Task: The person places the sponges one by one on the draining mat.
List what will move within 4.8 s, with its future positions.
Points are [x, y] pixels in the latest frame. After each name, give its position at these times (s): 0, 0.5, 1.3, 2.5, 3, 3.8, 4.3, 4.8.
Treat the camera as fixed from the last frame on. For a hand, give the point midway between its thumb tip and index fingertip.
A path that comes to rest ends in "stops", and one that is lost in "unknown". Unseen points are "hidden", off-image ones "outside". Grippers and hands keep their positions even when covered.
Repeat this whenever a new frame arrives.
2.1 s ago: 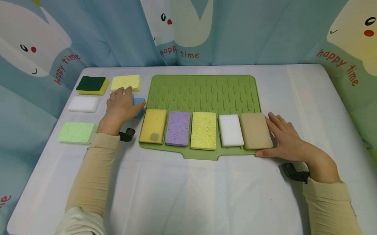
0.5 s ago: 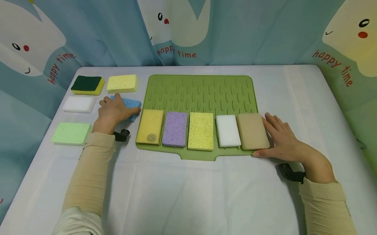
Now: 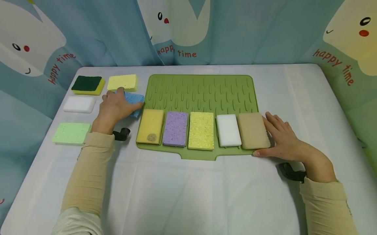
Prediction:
blue sponge: [129, 103] [137, 96] [153, 88] [176, 86] [196, 85] [226, 88] [236, 89] [242, 91]
left hand: [139, 96] [151, 90] [168, 84] [193, 85] [213, 86] [243, 94] [254, 96] [260, 97]

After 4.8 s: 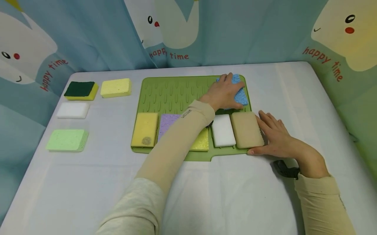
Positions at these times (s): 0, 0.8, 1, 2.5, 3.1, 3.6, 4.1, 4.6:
left hand: [252, 97] [255, 99] [254, 98] [215, 72] [175, 66] [151, 71] [136, 76] [134, 80]

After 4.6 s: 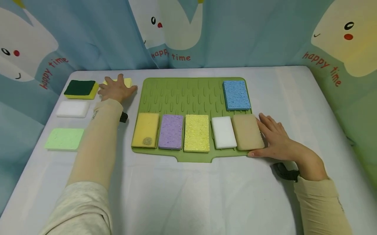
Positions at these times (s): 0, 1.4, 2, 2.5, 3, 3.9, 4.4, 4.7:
pale yellow sponge: [117, 87] [117, 88] [119, 84] [129, 80] [139, 78] [153, 76] [165, 80] [172, 82]
left hand: [135, 80] [131, 83] [132, 78] [143, 76] [153, 76] [169, 81] [180, 84] [188, 86]

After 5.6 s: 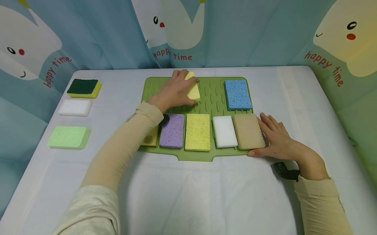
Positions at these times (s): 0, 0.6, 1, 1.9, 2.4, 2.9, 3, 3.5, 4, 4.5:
pale yellow sponge: [190, 87] [201, 91] [207, 91] [217, 95] stops
left hand: [205, 92] [216, 95] [222, 96] [233, 97] [233, 97] [233, 97] [232, 96] [227, 83] [202, 75] [179, 80]

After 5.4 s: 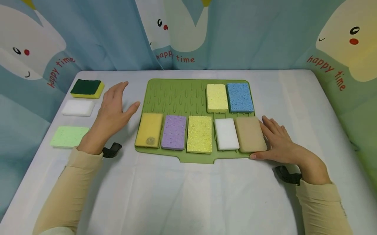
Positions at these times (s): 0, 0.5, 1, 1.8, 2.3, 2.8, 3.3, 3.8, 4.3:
light green sponge: [71, 137] [71, 137] [71, 137] [71, 137] [71, 137] [75, 134] [84, 126] [98, 121] [113, 114]
left hand: [140, 93] [115, 98] [98, 107] [87, 127] [85, 131] [88, 128] [98, 118] [111, 112] [125, 105]

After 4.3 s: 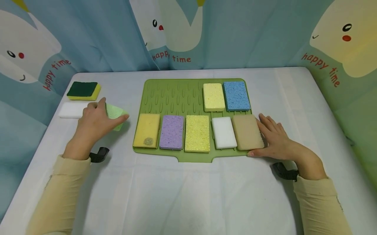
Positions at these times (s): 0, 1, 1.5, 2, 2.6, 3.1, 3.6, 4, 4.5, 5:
light green sponge: [110, 116] [136, 104] [146, 99] [155, 96] [167, 94] [179, 95] [184, 95] [188, 95] [192, 97] [192, 97]
left hand: [122, 106] [147, 96] [160, 94] [170, 96] [182, 95] [194, 96] [199, 97] [204, 97] [208, 97] [208, 97]

